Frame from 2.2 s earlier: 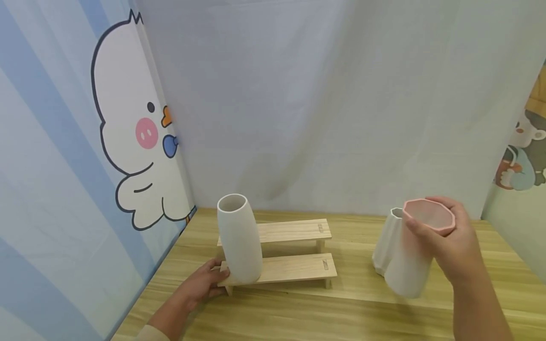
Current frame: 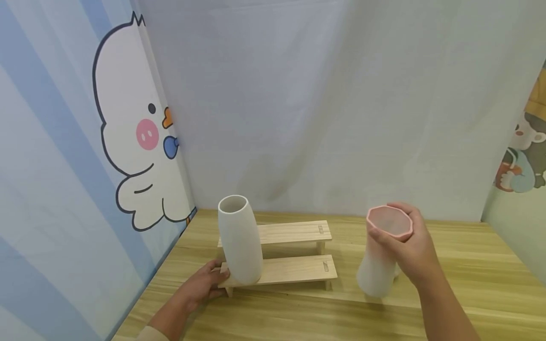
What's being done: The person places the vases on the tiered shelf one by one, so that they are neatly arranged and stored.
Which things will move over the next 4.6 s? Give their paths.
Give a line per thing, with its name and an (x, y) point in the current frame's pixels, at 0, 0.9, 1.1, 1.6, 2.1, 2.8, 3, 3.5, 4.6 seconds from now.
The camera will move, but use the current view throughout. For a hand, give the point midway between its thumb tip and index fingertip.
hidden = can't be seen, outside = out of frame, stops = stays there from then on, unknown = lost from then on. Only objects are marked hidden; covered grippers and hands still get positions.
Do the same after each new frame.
pink and white gradient vase: (381, 251) (373, 252) (370, 253) (365, 255) (359, 254) (341, 243) (336, 242) (322, 238) (309, 236)
right hand: (370, 214) (363, 216) (360, 217) (355, 219) (349, 219) (329, 210) (323, 208) (310, 205) (296, 203)

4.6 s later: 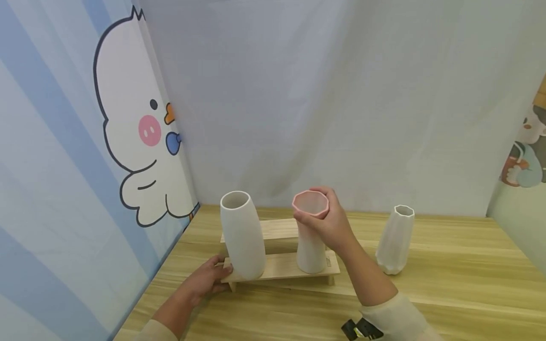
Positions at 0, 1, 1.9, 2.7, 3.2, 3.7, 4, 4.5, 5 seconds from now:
right hand: (298, 199) (296, 198) (296, 198) (315, 194) (330, 198) (345, 200) (355, 201) (373, 199) (393, 196)

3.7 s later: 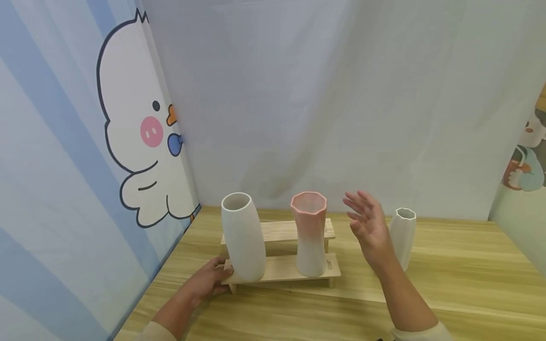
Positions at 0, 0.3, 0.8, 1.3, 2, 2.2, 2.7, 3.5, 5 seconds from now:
right hand: (346, 202) (356, 203) (375, 201) (394, 198) (414, 197) (410, 197) (400, 199) (388, 201) (381, 209)

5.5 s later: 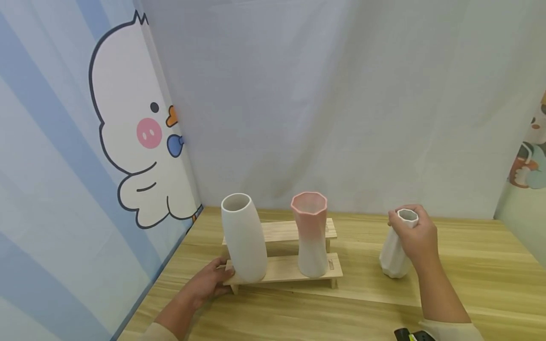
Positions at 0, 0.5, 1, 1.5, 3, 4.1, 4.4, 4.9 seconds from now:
small white ribbed vase: (398, 243) (398, 244) (399, 242) (398, 240) (373, 211) (358, 199) (353, 196) (345, 193)
right hand: (383, 210) (384, 210) (386, 208) (385, 206) (359, 176) (343, 165) (339, 162) (330, 159)

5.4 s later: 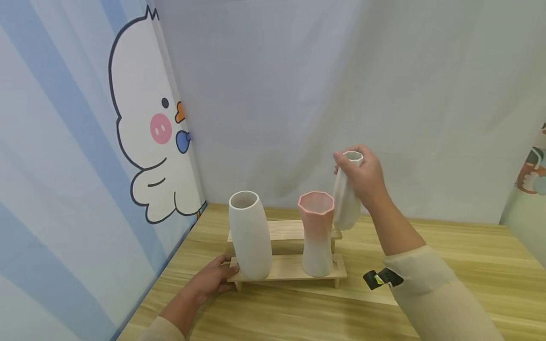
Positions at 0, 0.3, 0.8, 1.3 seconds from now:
small white ribbed vase: (347, 190) (343, 188) (334, 185) (328, 181)
right hand: (332, 157) (327, 155) (319, 153) (313, 153)

